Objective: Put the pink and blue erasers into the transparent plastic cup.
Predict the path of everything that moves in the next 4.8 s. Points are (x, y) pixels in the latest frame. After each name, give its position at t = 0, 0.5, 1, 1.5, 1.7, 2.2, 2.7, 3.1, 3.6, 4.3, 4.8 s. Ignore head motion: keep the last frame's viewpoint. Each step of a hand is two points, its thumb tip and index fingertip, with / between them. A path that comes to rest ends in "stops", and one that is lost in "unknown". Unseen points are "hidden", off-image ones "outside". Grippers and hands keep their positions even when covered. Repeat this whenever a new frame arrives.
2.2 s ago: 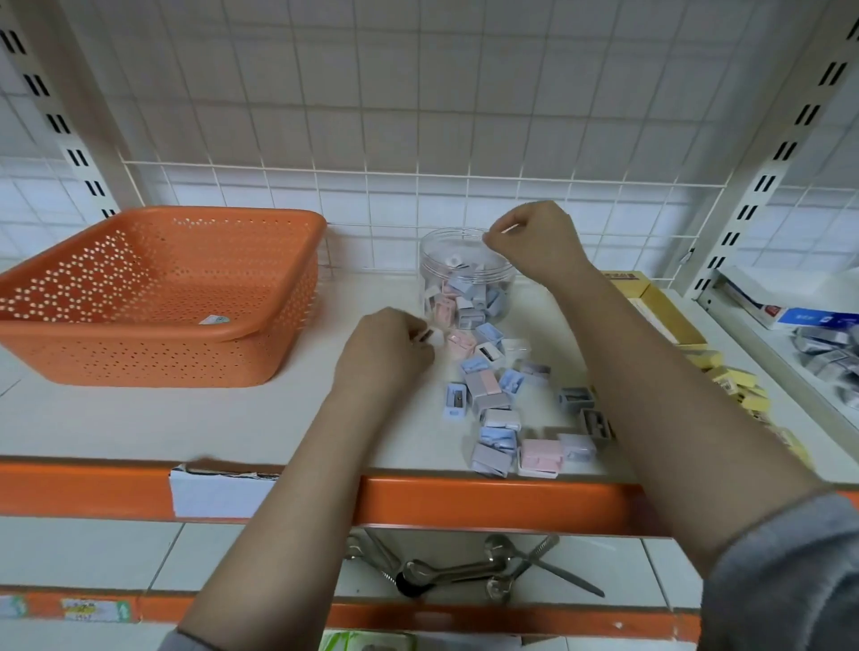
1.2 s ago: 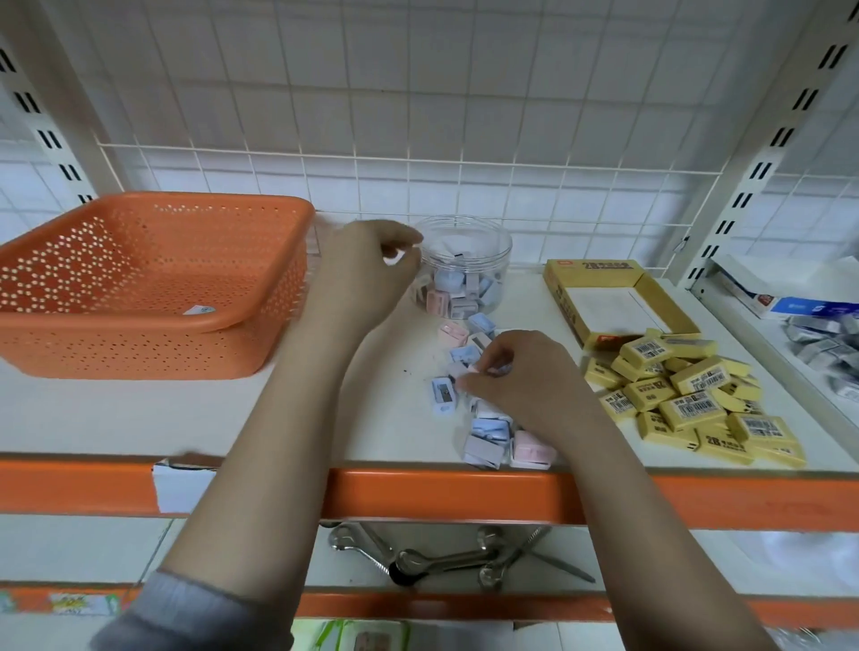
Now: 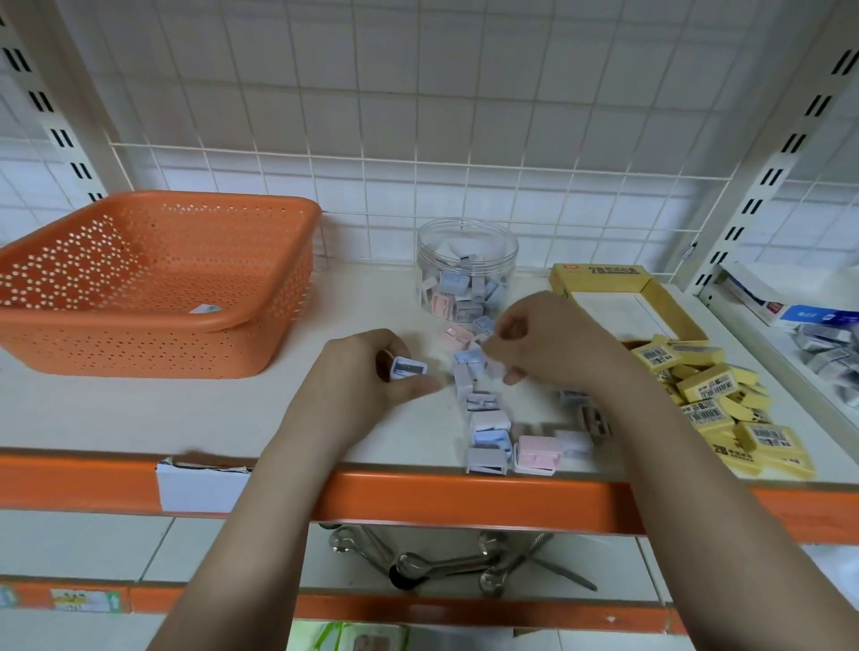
blue eraser: (408, 368) (417, 286) (455, 235) (450, 251) (450, 251) (450, 251) hidden hidden hidden hidden hidden
pink eraser: (494, 365) (480, 255) (477, 257) (477, 257) (477, 257) hidden hidden hidden hidden hidden hidden
pink eraser: (540, 451) (540, 451) (532, 452) (547, 317) (516, 246) (476, 254) (478, 259) hidden hidden hidden hidden
lavender eraser: (463, 380) (463, 380) (463, 380) (463, 380) (468, 383) (439, 339) (466, 228) hidden hidden hidden hidden
lavender eraser: (574, 444) (574, 444) (574, 444) (574, 444) (574, 444) (574, 444) (574, 444) (570, 446) (563, 349) (530, 243) hidden
lavender eraser: (482, 401) (482, 401) (482, 401) (482, 401) (482, 401) (482, 401) (482, 401) (482, 401) (487, 399) (438, 318) (441, 230)
left hand: (443, 383)/(409, 369) (416, 298)/(418, 264) (474, 239)/(457, 226) (479, 353)/(493, 343) (461, 378)/(484, 371) (447, 344)/(455, 324) (470, 215)/(464, 215) (473, 224)/(470, 232) (482, 402)/(500, 377) (428, 319)/(444, 297) (445, 232)/(438, 211)
right hand: (484, 345)/(493, 355) (490, 227)/(489, 224) (528, 457)/(518, 423) (541, 301)/(538, 301) (513, 231)/(515, 240) (487, 234)/(500, 238) (541, 368)/(532, 354) (553, 466)/(539, 430) (552, 342)/(553, 330) (519, 244)/(526, 234) (521, 231)/(521, 232)

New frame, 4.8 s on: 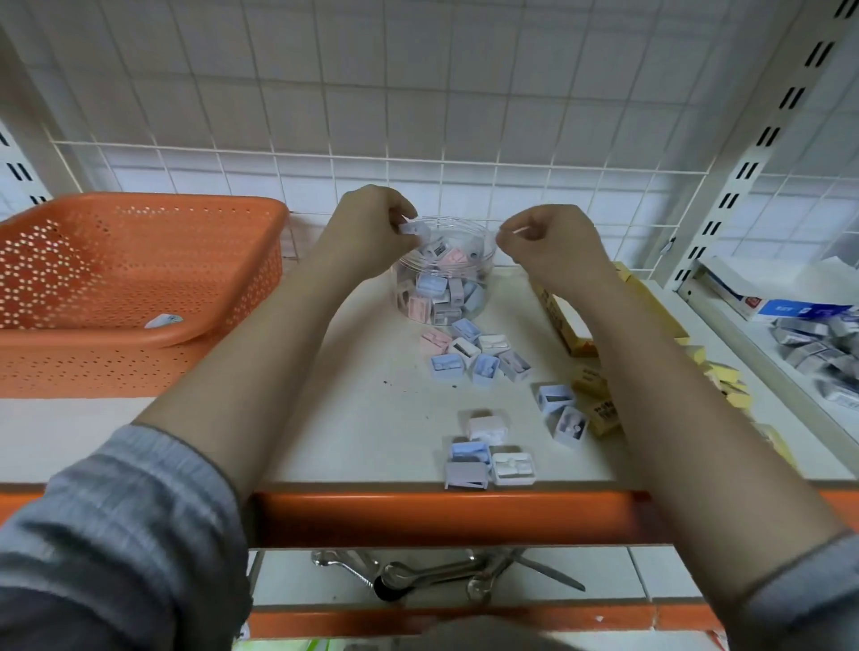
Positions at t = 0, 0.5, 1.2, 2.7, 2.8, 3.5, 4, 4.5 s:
blue eraser: (556, 399) (556, 399) (544, 370) hidden hidden hidden hidden hidden
gray-lavender eraser: (514, 365) (514, 365) (514, 365) (512, 359) (512, 359) (518, 281) hidden hidden
lavender eraser: (467, 475) (467, 475) (467, 475) (467, 475) (467, 475) (429, 327) (406, 241) hidden
left hand: (419, 231)/(412, 209) (423, 224)/(429, 213) (449, 370)/(445, 352) (437, 258)/(452, 262) (446, 311)/(451, 319) (462, 437)/(463, 427) (418, 247)/(414, 231) (439, 232)/(446, 223)
right hand: (498, 229)/(498, 230) (519, 363)/(533, 341) (529, 330)/(531, 335) (500, 359)/(510, 340) (503, 360)/(511, 340) (511, 279)/(513, 254) (480, 222)/(480, 216) (470, 361)/(485, 340)

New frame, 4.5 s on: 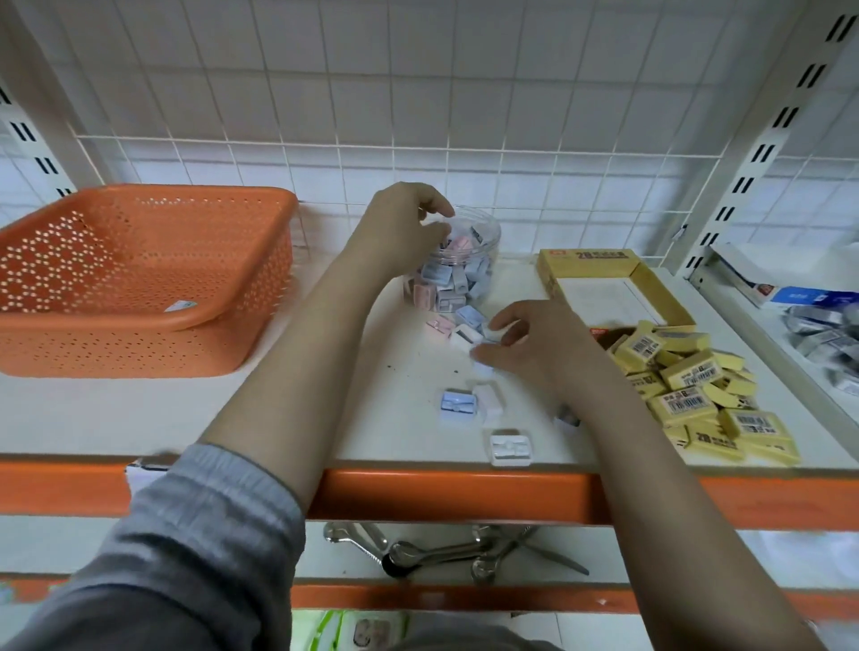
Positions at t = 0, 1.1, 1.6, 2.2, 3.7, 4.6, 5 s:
blue eraser: (483, 365) (456, 223) hidden hidden hidden hidden hidden
blue eraser: (458, 403) (428, 373) (444, 204) hidden hidden hidden hidden
white eraser: (467, 337) (467, 337) (467, 337) (467, 337) (467, 337) (449, 331) (416, 222)
left hand: (442, 220)/(450, 211) (437, 380)/(439, 372) (455, 207)/(438, 212) (414, 220)/(424, 219) (449, 205)/(426, 180) (440, 337)/(445, 351) (403, 215)/(409, 192)
right hand: (471, 347)/(487, 327) (455, 209)/(463, 202) (478, 357)/(497, 356) (488, 372)/(489, 368) (534, 386)/(536, 362) (543, 275)/(543, 258) (466, 230)/(475, 216)

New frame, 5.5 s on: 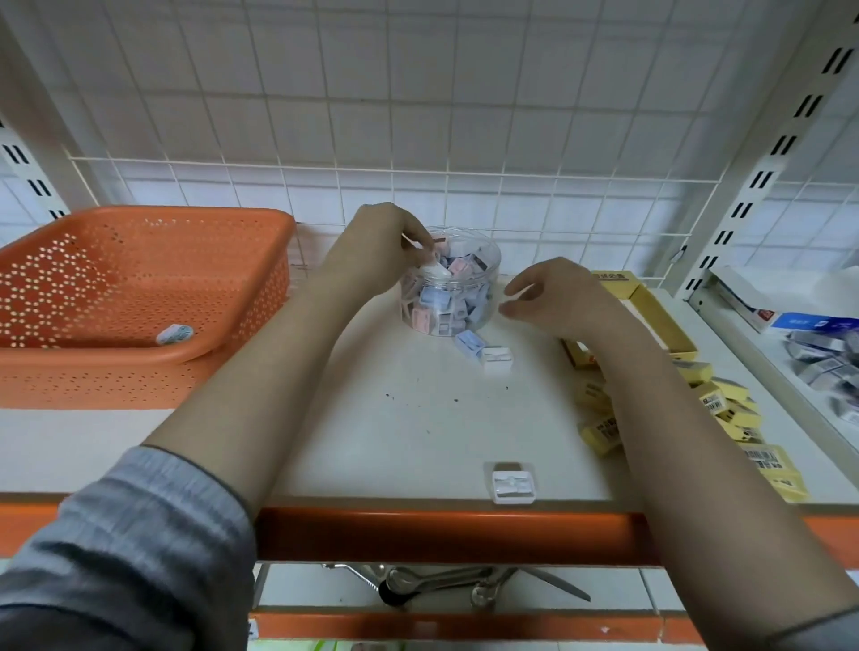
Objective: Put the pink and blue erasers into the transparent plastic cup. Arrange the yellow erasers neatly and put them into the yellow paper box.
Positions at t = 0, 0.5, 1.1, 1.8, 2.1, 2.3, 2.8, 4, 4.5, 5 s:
white eraser: (495, 357) (498, 358) (544, 321) (483, 243) hidden hidden hidden hidden hidden hidden
white eraser: (513, 486) (513, 486) (461, 337) hidden hidden hidden hidden hidden hidden hidden
blue eraser: (468, 344) (468, 344) (468, 344) (468, 344) (468, 344) (467, 341) (483, 305) hidden hidden hidden
pile of yellow erasers: (711, 413) (711, 413) (711, 413) (711, 413) (711, 413) (711, 413) (711, 413) (668, 416) (728, 431) (680, 425)
left hand: (432, 251)/(431, 245) (531, 447)/(533, 430) (473, 342)/(461, 344) (411, 294)/(416, 291) (430, 336)/(434, 326) (475, 346)/(466, 353) (489, 305)/(481, 321) (636, 405)/(628, 346) (687, 426)/(674, 363) (632, 428)/(622, 374)
right hand: (498, 302)/(503, 290) (486, 360)/(496, 357) (535, 317)/(548, 323) (489, 237)/(495, 240) (495, 239)/(491, 249) (529, 334)/(521, 344) (514, 419)/(506, 416) (716, 370)/(712, 351) (738, 423)/(718, 365) (704, 353)/(683, 335)

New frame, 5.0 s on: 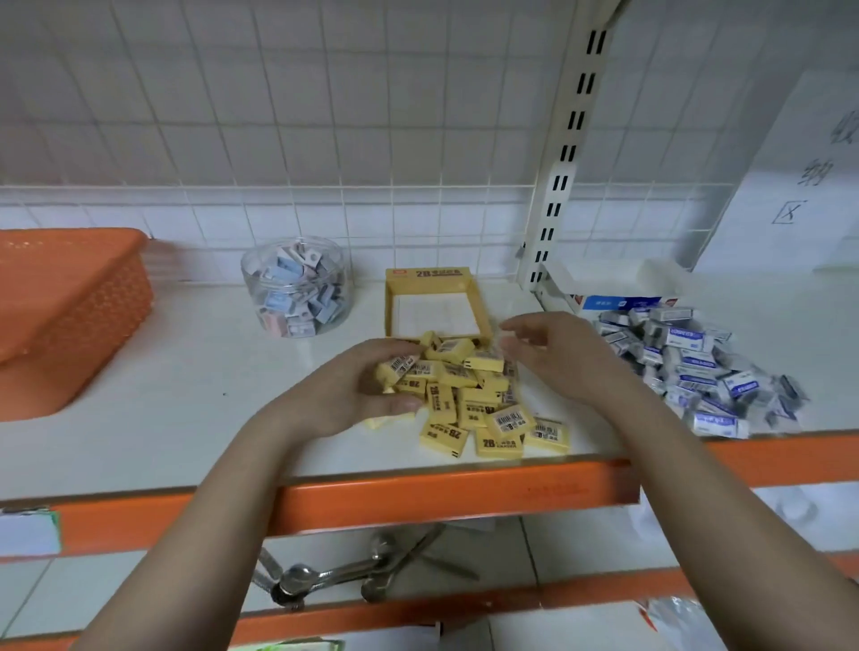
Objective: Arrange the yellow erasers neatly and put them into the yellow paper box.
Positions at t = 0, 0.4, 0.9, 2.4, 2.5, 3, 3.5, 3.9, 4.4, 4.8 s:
yellow 2B eraser: hidden hidden hidden (390, 302) (397, 298) (427, 286) (421, 293) stops
yellow 2B eraser: hidden hidden hidden (496, 326) (497, 326) (502, 321) (507, 320) (506, 320) (471, 289) (437, 274)
left hand: (421, 402)/(429, 357) (402, 319)/(402, 308) (367, 348)/(358, 337) (390, 296)/(408, 277) (396, 290)/(411, 267) (423, 279)/(434, 274) (403, 280)/(421, 285) (417, 288)/(412, 287) (335, 391)/(343, 381) (335, 392)/(341, 367)
right hand: (496, 333)/(493, 320) (480, 319)/(486, 295) (459, 308)/(457, 299) (505, 324)/(500, 320) (503, 322)/(497, 320) (510, 319)/(504, 318) (514, 317)/(510, 311) (515, 316)/(509, 311) (477, 281)/(477, 277) (446, 268)/(446, 270)

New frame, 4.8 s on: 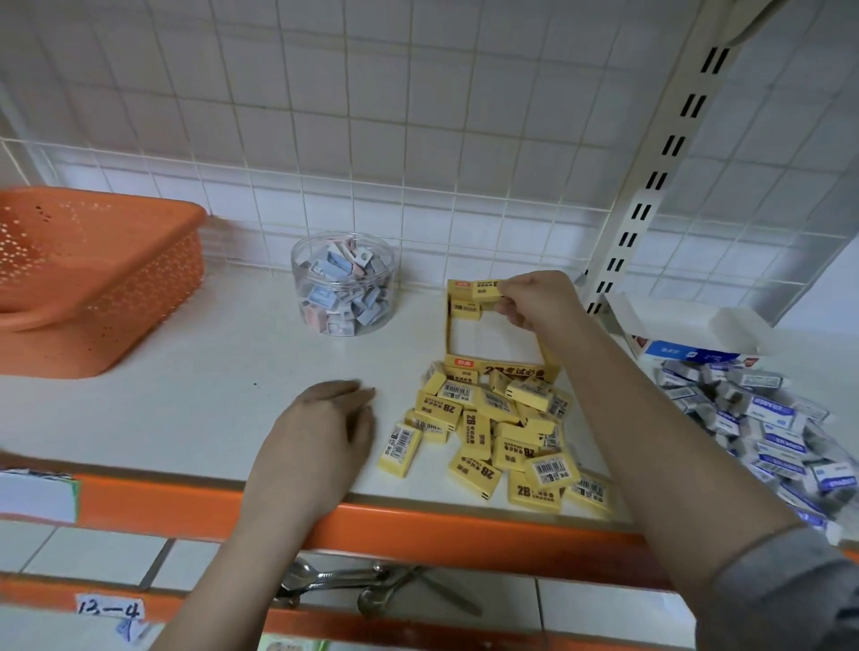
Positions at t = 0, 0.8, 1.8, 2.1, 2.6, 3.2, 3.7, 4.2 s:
yellow 2B eraser: (489, 291) (471, 303) stops
yellow 2B eraser: (434, 378) (434, 378) (486, 321) (553, 340) (597, 391) (598, 381) (556, 305) (528, 299)
yellow 2B eraser: (400, 447) (400, 447) (401, 449) (401, 430) (494, 284) (514, 274) (442, 290) (429, 298)
left hand: (366, 403)/(375, 377) (368, 403)/(374, 376) (406, 412)/(403, 402) (431, 440)/(423, 416) (500, 309)/(507, 284) (493, 284)/(511, 265) (440, 285)/(444, 265) (432, 300)/(435, 277)
right hand: (500, 287)/(500, 289) (478, 309)/(477, 308) (477, 312)/(482, 291) (547, 335)/(542, 321) (590, 388)/(588, 366) (597, 375)/(600, 362) (539, 309)/(554, 299) (535, 301)/(521, 277)

